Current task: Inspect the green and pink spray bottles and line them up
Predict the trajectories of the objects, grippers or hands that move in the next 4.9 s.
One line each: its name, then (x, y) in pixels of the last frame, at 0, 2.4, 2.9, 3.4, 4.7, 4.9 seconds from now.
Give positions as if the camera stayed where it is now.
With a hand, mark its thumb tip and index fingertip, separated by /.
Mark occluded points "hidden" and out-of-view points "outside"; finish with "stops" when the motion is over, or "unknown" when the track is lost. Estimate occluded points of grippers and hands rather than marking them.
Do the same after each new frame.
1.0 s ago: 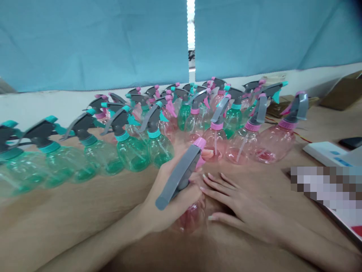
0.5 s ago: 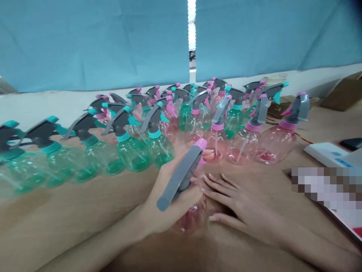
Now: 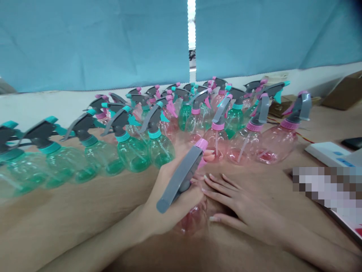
right hand: (213, 220)/(201, 190) (215, 207)/(208, 179) (215, 207)/(208, 180) (215, 206)/(208, 180) (215, 206)/(205, 184) (216, 206)/(206, 184)

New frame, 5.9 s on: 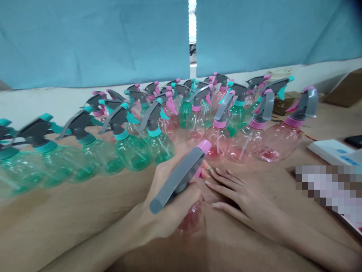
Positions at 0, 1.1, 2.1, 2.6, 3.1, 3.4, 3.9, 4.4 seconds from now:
pink spray bottle with grey head: (186, 189) (186, 187) hidden hidden hidden (188, 184) (190, 187) (187, 167)
left hand: (193, 186)/(199, 183) (198, 180)/(197, 183) unknown

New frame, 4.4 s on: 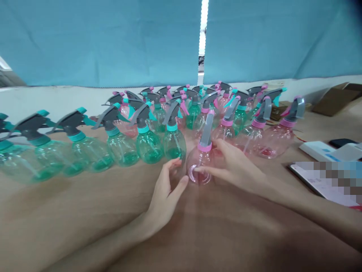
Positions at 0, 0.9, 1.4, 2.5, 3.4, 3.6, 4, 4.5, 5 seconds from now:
pink spray bottle with grey head: (203, 154) (199, 135) (201, 129) stops
pink spray bottle with grey head: (226, 128) (226, 128) (226, 128) (226, 130) (221, 166) (213, 174) (195, 167) stops
left hand: (186, 175)/(180, 160) (182, 187)/(187, 178) (182, 186)/(188, 179) (209, 202)/(225, 197) (230, 172)/(218, 140) (229, 162)/(226, 136) (199, 156)/(202, 155) (202, 155)/(203, 157) (208, 152)/(199, 159)
right hand: (199, 167)/(202, 149) (197, 143)/(203, 133) (215, 144)/(216, 131) (221, 139)/(224, 128) (212, 199)/(212, 170) (202, 214)/(202, 177) (217, 199)/(208, 172) (218, 196)/(209, 175) (218, 196)/(209, 175)

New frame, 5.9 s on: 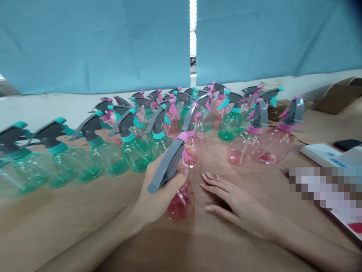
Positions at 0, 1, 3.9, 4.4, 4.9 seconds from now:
pink spray bottle with grey head: (176, 181) (169, 167) (181, 174) stops
left hand: (184, 169)/(180, 174) (177, 160)/(172, 159) (189, 162)/(187, 165) unknown

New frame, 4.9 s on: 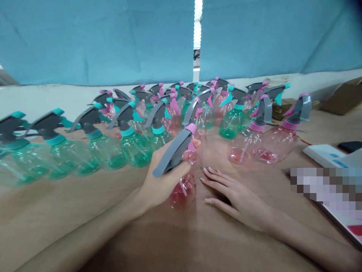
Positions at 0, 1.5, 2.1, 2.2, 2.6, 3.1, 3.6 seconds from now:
left hand: (187, 161)/(192, 156) (189, 167)/(195, 160) (188, 167)/(189, 164) (189, 166)/(190, 163) (187, 166)/(189, 163) (194, 165)/(196, 164) (194, 168)/(204, 160)

